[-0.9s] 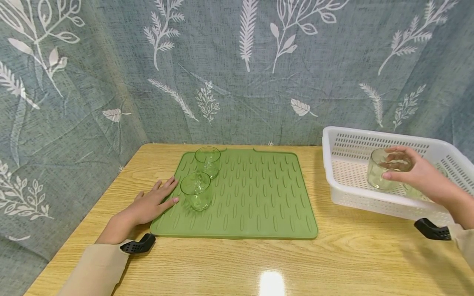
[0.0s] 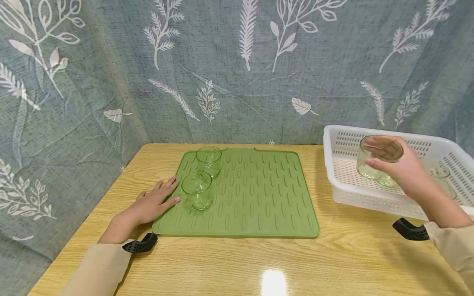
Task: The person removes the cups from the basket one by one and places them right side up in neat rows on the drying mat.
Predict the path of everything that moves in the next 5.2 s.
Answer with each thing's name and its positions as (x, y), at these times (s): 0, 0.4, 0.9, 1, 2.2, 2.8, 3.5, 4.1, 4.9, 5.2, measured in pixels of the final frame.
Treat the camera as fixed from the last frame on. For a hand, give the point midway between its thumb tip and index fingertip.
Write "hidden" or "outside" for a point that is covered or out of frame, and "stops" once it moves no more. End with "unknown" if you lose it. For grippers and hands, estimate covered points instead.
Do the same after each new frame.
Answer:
clear green glass cup: (378, 157) (362, 151) (333, 148) (328, 148) (269, 151) (255, 158) (246, 160) (244, 163) stops
right hand: (354, 149) (341, 144) (312, 139) (308, 139) (253, 144) (240, 150) (232, 153) stops

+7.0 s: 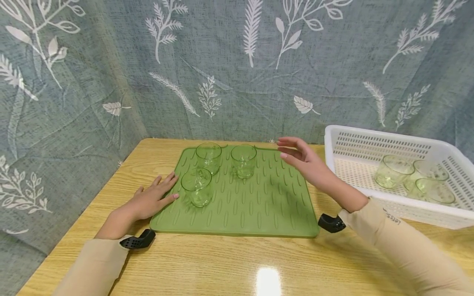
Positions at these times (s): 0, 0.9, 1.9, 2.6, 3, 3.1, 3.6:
clear green glass cup: (394, 171) (394, 171) (394, 171) (392, 172) (388, 172) (387, 173) (384, 172)
right hand: (269, 147) (318, 158) (363, 160) (375, 163) (371, 164) (370, 163) (367, 163)

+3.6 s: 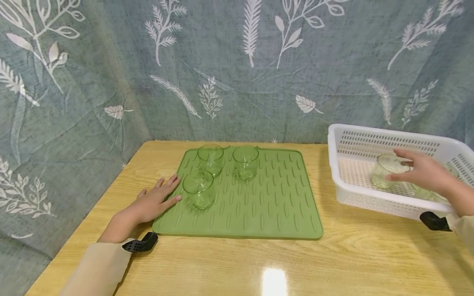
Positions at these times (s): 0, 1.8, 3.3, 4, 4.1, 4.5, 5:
clear green glass cup: (390, 172) (389, 164) (351, 157) (304, 162) (298, 165) (274, 177) (254, 186)
right hand: (372, 162) (376, 156) (331, 149) (286, 158) (280, 160) (257, 173) (238, 182)

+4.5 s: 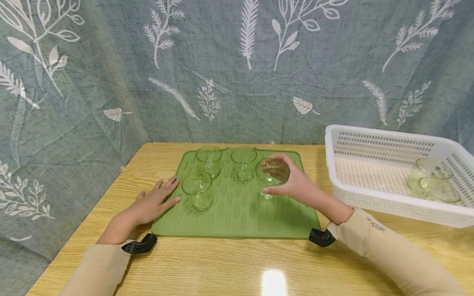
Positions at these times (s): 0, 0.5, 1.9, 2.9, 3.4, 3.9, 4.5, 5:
clear green glass cup: (271, 178) (252, 187) (241, 191) stops
right hand: (255, 173) (236, 182) (227, 185) (235, 178) (254, 169) (282, 162) (325, 157) (362, 154)

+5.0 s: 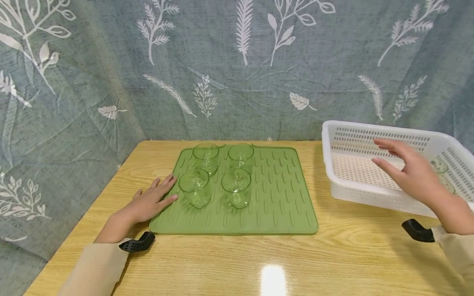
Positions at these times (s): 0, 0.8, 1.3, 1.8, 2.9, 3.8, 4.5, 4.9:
clear green glass cup: (428, 169) (428, 169) (428, 169) (420, 169) (417, 155) (396, 150) (391, 148) (385, 146)
right hand: (359, 149) (400, 150) (409, 149) (411, 158) (406, 146) (383, 140) (373, 135) (364, 133)

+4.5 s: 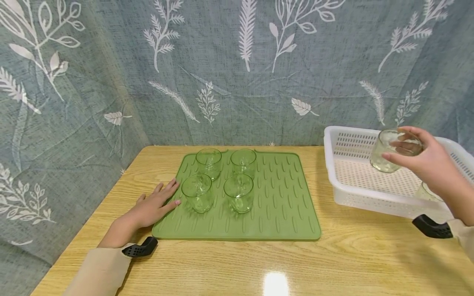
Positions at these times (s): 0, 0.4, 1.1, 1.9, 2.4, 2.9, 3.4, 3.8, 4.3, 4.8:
clear green glass cup: (393, 150) (387, 148) (346, 142) (298, 147) (279, 158) (277, 163) stops
right hand: (375, 139) (366, 137) (326, 132) (282, 138) (265, 149) (262, 153) (263, 156) (264, 156) (269, 153) (273, 145)

